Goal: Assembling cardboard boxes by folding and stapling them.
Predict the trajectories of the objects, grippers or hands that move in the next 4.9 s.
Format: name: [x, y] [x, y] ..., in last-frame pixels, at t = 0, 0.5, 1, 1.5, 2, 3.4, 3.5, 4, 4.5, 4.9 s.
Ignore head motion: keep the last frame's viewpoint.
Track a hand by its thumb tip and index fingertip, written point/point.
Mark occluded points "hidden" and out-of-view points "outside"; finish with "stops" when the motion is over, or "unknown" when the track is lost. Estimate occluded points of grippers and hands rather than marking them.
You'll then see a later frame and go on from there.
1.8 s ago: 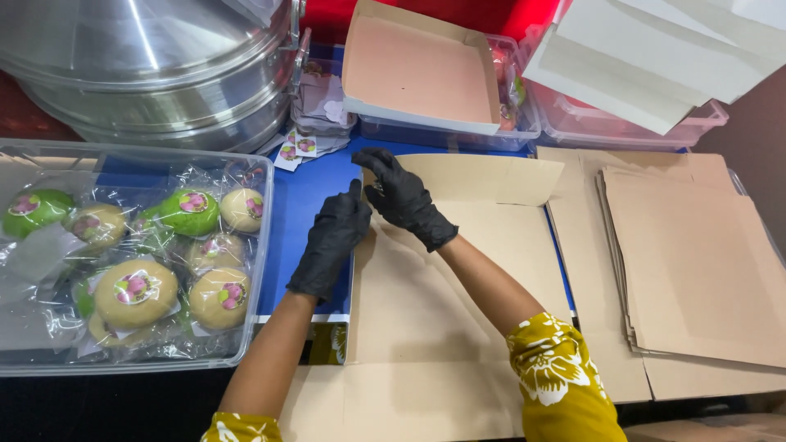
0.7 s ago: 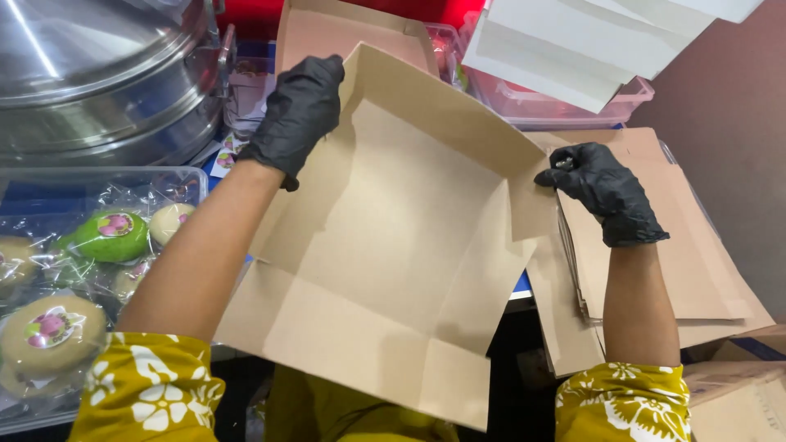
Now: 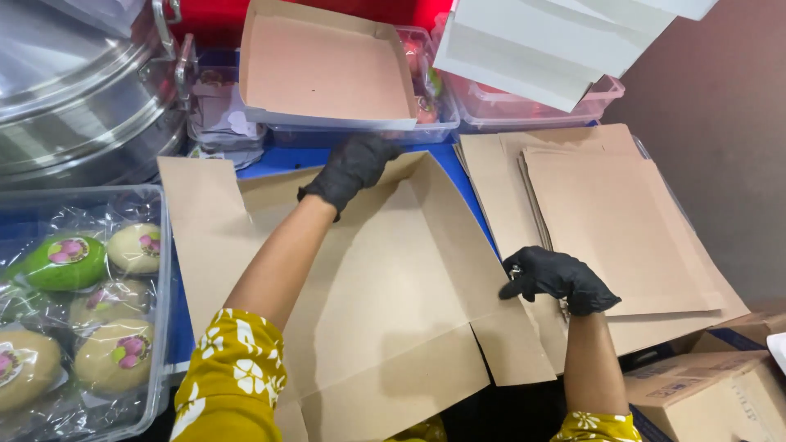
small metal stapler: [515, 271] [428, 167] [445, 163] [462, 149] [433, 134] [411, 150] [410, 149] [418, 147] stops
left hand: [384, 143]/[396, 128] [390, 174]/[385, 174] [381, 171]/[378, 169] [386, 168]/[381, 169] [386, 168]/[383, 173] [387, 172]/[383, 168] [388, 173]/[384, 166] [414, 168]/[408, 139] [415, 162]/[410, 154] [401, 186]/[403, 136]
right hand: [504, 292]/[508, 287] [399, 171]/[401, 166] [396, 171]/[399, 165] [478, 115]/[460, 111] [431, 136]/[428, 129] [401, 160]/[400, 144] [400, 158]/[400, 145] [400, 164]/[402, 150] [406, 161]/[408, 157] [400, 165]/[402, 150]

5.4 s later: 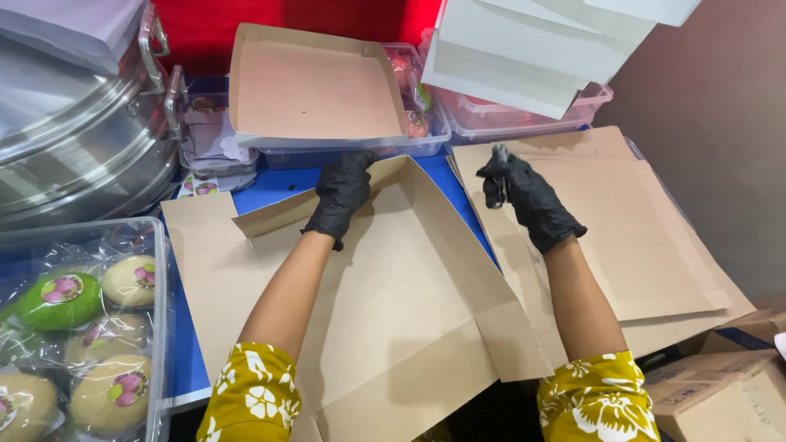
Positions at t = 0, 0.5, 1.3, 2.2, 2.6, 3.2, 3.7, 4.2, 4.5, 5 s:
brown cardboard box blank: [375, 301] [354, 303] [408, 226] [379, 309] [374, 313] [385, 309] [388, 312] stops
small metal stapler: [499, 172] [466, 234] hidden [374, 195] [357, 203] [332, 204] [320, 210] [349, 183] [330, 176] [322, 201]
left hand: [369, 174]/[378, 154] [436, 236]/[468, 203] [416, 89]/[428, 104] [317, 189]/[314, 184] [304, 183]/[304, 181] [294, 206]/[292, 202] [294, 209]/[291, 204] [297, 221]/[299, 216] stops
right hand: [489, 168]/[483, 170] [444, 229]/[445, 221] [538, 260]/[538, 239] [375, 204]/[375, 190] [353, 212]/[352, 197] [343, 213]/[338, 198] [336, 220]/[321, 197] [347, 150]/[335, 167] [314, 166]/[313, 171] [306, 216]/[302, 190]

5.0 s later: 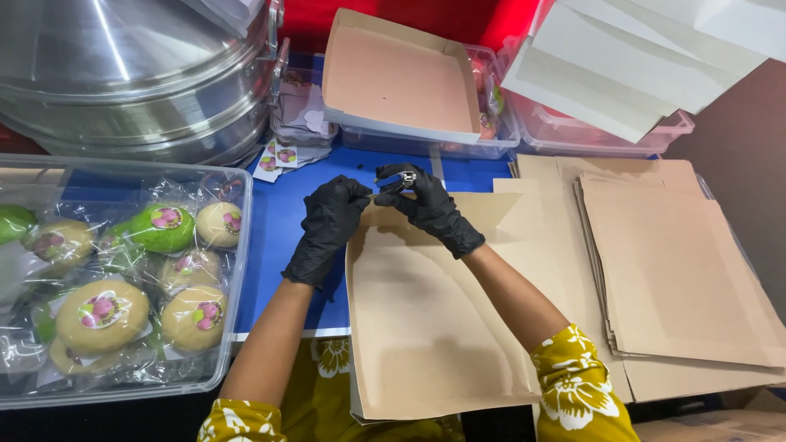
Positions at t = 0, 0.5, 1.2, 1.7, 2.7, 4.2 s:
brown cardboard box blank: [442, 304] [440, 304] [438, 306] [439, 304] [439, 303] [408, 306]
small metal stapler: [398, 183] [395, 179] [400, 176] [402, 173] [475, 146] [511, 188]
left hand: [365, 196]/[366, 192] [365, 196]/[367, 194] [396, 201]/[390, 166] [400, 201]/[391, 173] [362, 204]/[369, 179] [428, 186]/[427, 177]
right hand: [381, 194]/[381, 169] [379, 194]/[380, 182] [376, 191]/[382, 183] [378, 190]/[384, 184] [465, 140]/[460, 135] [492, 202]/[502, 199]

